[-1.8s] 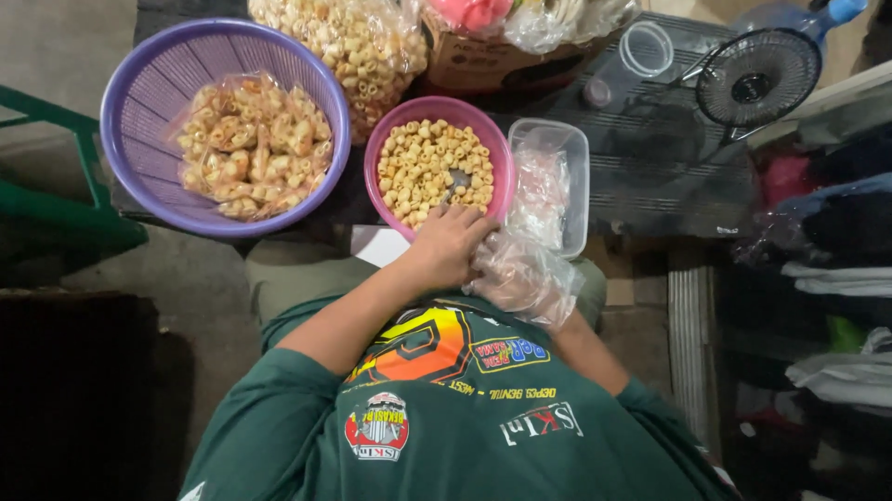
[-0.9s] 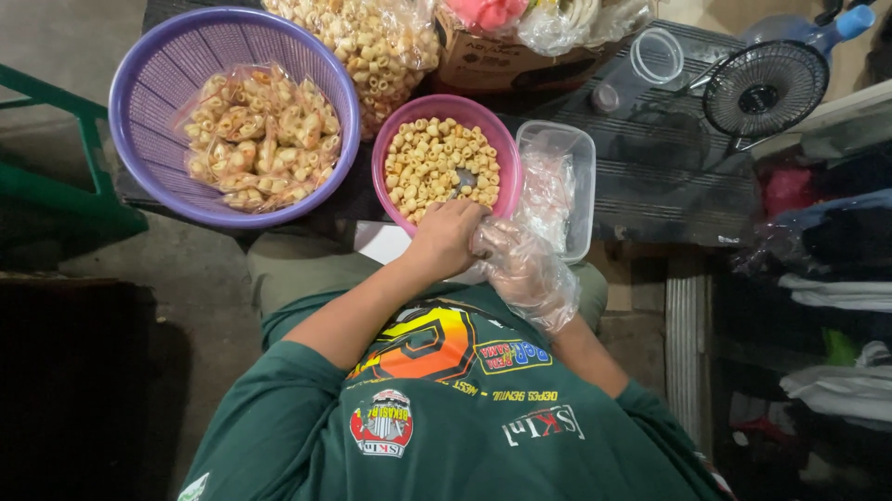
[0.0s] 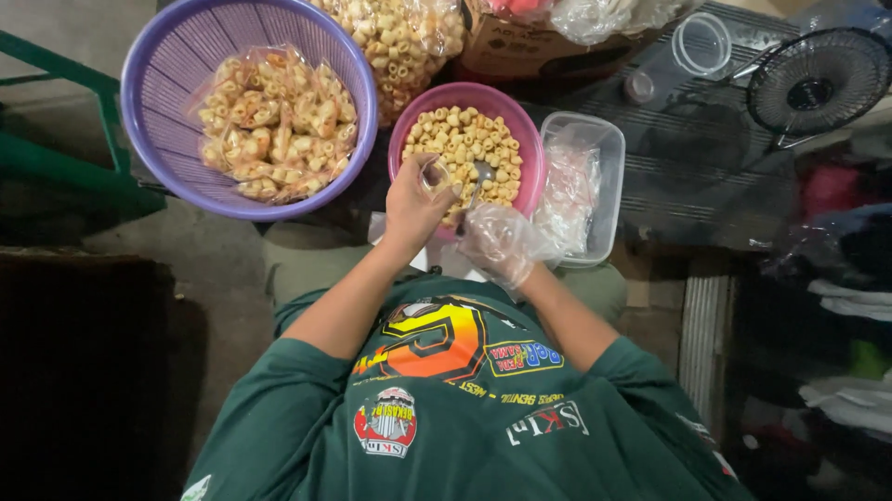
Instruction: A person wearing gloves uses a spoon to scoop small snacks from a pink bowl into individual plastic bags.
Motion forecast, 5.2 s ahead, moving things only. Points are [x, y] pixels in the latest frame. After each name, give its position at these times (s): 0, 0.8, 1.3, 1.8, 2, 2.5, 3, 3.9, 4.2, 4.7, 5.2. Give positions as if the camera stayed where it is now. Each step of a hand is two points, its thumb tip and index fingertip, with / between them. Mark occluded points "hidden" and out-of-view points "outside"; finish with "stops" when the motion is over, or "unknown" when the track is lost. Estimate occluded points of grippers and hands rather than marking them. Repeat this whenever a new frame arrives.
metal spoon: [475, 192] [523, 198] [517, 201] [535, 198] [516, 208] [518, 215] [527, 206] [533, 198] [522, 198] [527, 203] [530, 202]
small clear plastic bag: [435, 180] [446, 186] [443, 177] [458, 189] [460, 194] [443, 174] [443, 174] [463, 190] [439, 171] [444, 174] [466, 194]
left hand: [458, 190]/[436, 157] [462, 199]/[444, 163] [454, 193]/[436, 156] [464, 207]/[456, 167] [474, 209]/[462, 170] [460, 189]/[437, 150] [461, 189]/[440, 151] [470, 203]/[459, 164] [460, 185]/[434, 147] [459, 192]/[441, 151] [473, 214]/[465, 168]
right hand: [472, 229]/[474, 212] [560, 200]/[569, 200] [556, 197]/[551, 201] [583, 195]/[579, 197] [549, 216]/[550, 217] [546, 208]/[553, 207] [565, 204]/[564, 208] [569, 230]/[580, 208] [552, 189]/[544, 193] [568, 200]/[560, 205] [553, 202]/[562, 205]

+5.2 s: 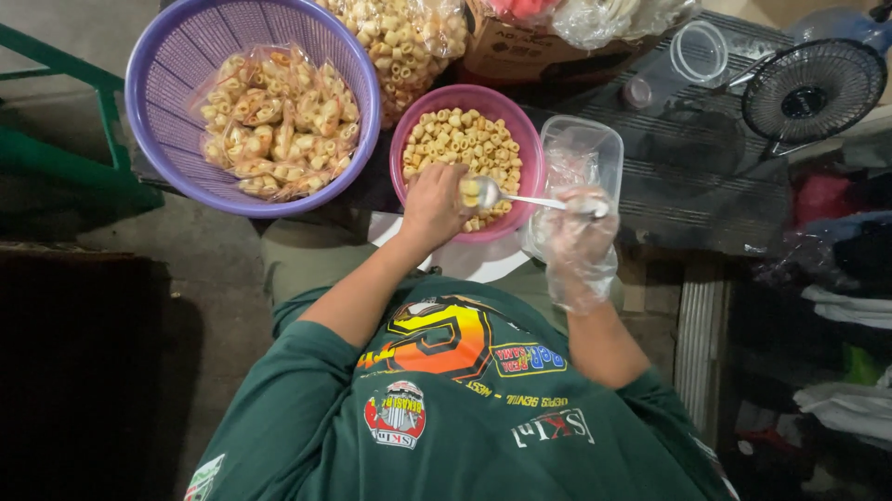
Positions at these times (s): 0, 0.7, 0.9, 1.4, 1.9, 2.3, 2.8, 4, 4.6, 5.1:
metal spoon: [532, 200] [510, 204] [510, 206] [549, 197] [530, 204] [475, 218] [541, 189] [512, 206] [514, 197] [527, 206]
small clear plastic bag: [466, 195] [426, 171] [426, 168] [457, 182] [464, 193] [430, 171] [443, 178] [467, 199] [432, 170] [442, 175]
left hand: [472, 215]/[465, 169] [448, 176]/[421, 142] [450, 178]/[422, 144] [467, 202]/[457, 161] [471, 205]/[463, 164] [451, 175]/[425, 143] [464, 190]/[441, 153] [481, 208]/[474, 171] [444, 168]/[427, 142] [461, 184]/[439, 149]
right hand: [553, 202]/[561, 206] [545, 199]/[546, 199] [547, 198]/[540, 204] [613, 190]/[589, 199] [556, 220]/[554, 229] [498, 213]/[494, 220] [573, 195]/[565, 200] [553, 219]/[549, 216] [548, 199]/[539, 201] [567, 202]/[555, 205]

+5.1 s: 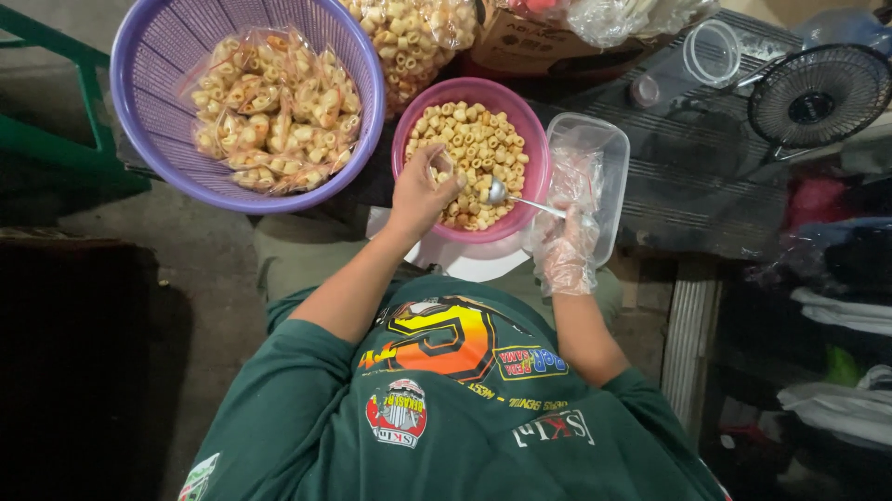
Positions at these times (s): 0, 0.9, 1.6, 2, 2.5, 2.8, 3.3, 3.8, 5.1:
metal spoon: [528, 203] [539, 218] [525, 208] [517, 207] [555, 200] [538, 207] [495, 192] [463, 191] [463, 191]
small clear plastic bag: [443, 171] [471, 196] [448, 186] [439, 175] [465, 185] [469, 187] [461, 178] [489, 206] [487, 220]
left hand: [462, 181]/[441, 144] [483, 213]/[475, 171] [458, 169]/[450, 147] [457, 175]/[436, 142] [475, 201]/[466, 156] [475, 204]/[471, 158] [478, 196]/[465, 149] [492, 232]/[497, 187] [493, 215]/[496, 206]
right hand: [569, 201]/[557, 203] [565, 224]/[567, 227] [575, 206]/[580, 208] [563, 201]/[548, 205] [619, 191]/[592, 204] [553, 216]/[566, 216] [486, 235]/[499, 204] [502, 208]/[516, 176] [497, 217]/[497, 216]

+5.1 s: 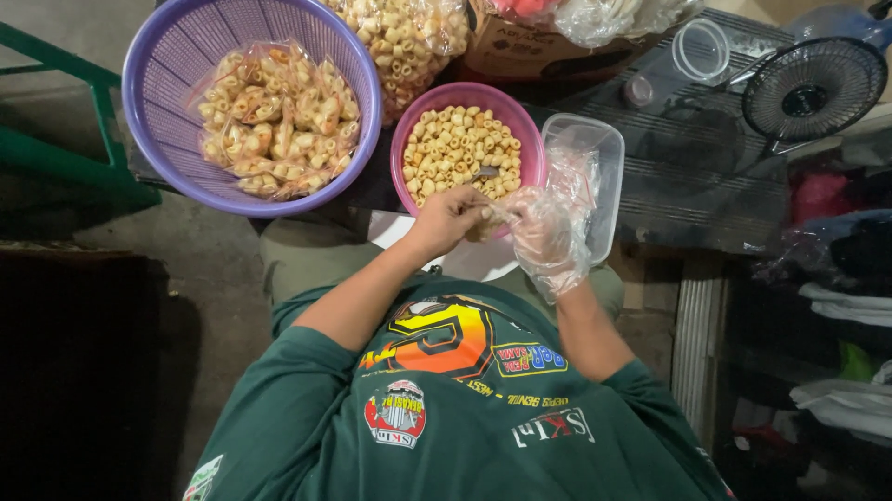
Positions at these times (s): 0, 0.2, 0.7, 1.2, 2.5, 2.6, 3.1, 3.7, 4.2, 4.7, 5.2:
small clear plastic bag: [485, 221] [488, 221] [489, 224] [488, 202] [178, 123] [179, 124] [203, 162] [200, 163] [189, 161] stops
left hand: [490, 216]/[494, 207] [487, 212]/[492, 207] [490, 224]/[493, 217] [476, 197]/[472, 192] [195, 153]/[194, 142] [194, 153]/[192, 142] [194, 166]/[206, 163] [218, 151]/[173, 122] [355, 161]/[339, 134] [486, 229]/[488, 213] [493, 249]/[497, 236]
right hand: [496, 218]/[495, 217] [498, 209]/[504, 202] [492, 206]/[502, 203] [469, 219]/[478, 212] [510, 214]/[507, 215] [511, 214]/[505, 210] [516, 210]/[505, 210] [576, 206]/[570, 209] [576, 187]/[569, 183] [564, 207]/[569, 210] [575, 207]/[571, 218]

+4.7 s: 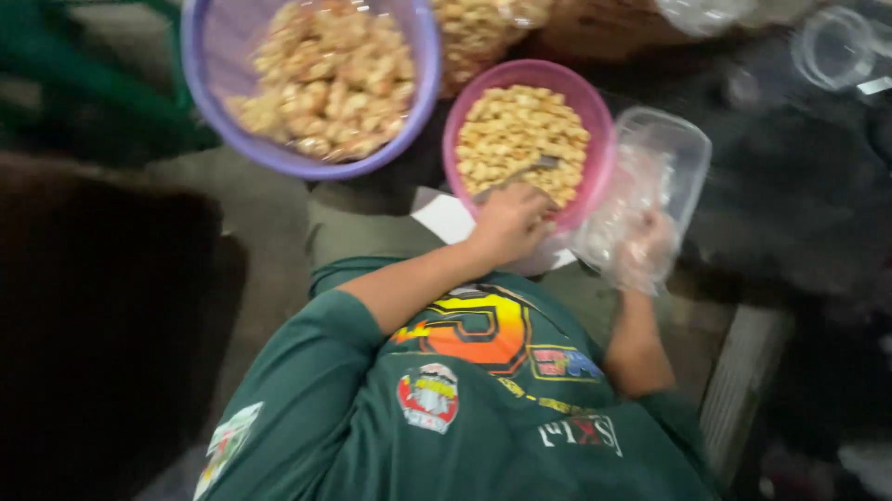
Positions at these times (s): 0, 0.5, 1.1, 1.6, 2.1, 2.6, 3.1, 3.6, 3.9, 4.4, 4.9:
small clear plastic bag: hidden hidden hidden hidden hidden [642, 198] [653, 230] [629, 216] [606, 216] [579, 217] [577, 233]
left hand: [550, 227]/[555, 211] [554, 249]/[561, 236] [558, 245]/[564, 233] [559, 244]/[566, 233] [548, 224]/[555, 203] [546, 228]/[555, 211] [553, 229]/[560, 211] [647, 273]/[650, 174] [634, 256]/[627, 180] [589, 234]/[590, 189] [581, 263]/[591, 224]
right hand: [635, 213]/[641, 217] [648, 216]/[641, 226] [656, 221]/[660, 224] [662, 206]/[674, 205] [616, 177]/[635, 173] [646, 198]/[645, 201] [677, 217]/[673, 216] [629, 238]/[646, 226] [595, 242]/[607, 232] [599, 243]/[613, 224] [582, 238]/[592, 230]

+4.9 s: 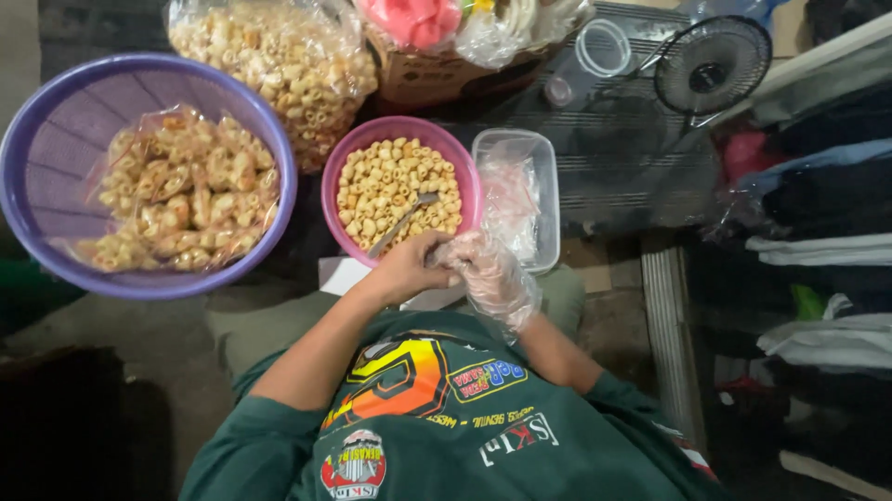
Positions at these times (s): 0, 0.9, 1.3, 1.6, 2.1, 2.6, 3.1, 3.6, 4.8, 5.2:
metal spoon: [403, 223] [403, 223] [403, 223] [403, 223] [403, 223] [403, 210] [452, 210] [473, 220] [468, 211] [464, 226]
small clear plastic bag: [445, 256] [444, 276] [446, 275] [447, 275] [415, 238] [359, 221] [364, 224] [374, 220] stops
left hand: [458, 281]/[457, 243] [435, 264]/[448, 252] [447, 266]/[453, 249] [446, 265]/[452, 240] [427, 254]/[414, 218] [387, 231]/[355, 196] [390, 228]/[360, 198] [396, 229]/[368, 195] [408, 236]/[375, 188] [398, 235]/[368, 189]
right hand: [449, 259]/[453, 250] [434, 273]/[434, 256] [439, 263]/[440, 242] [447, 269]/[449, 246] [464, 264]/[469, 235] [395, 226]/[395, 226] [463, 222]/[471, 218] [527, 208]/[507, 218] [500, 219]/[494, 230] [510, 200]/[488, 209]

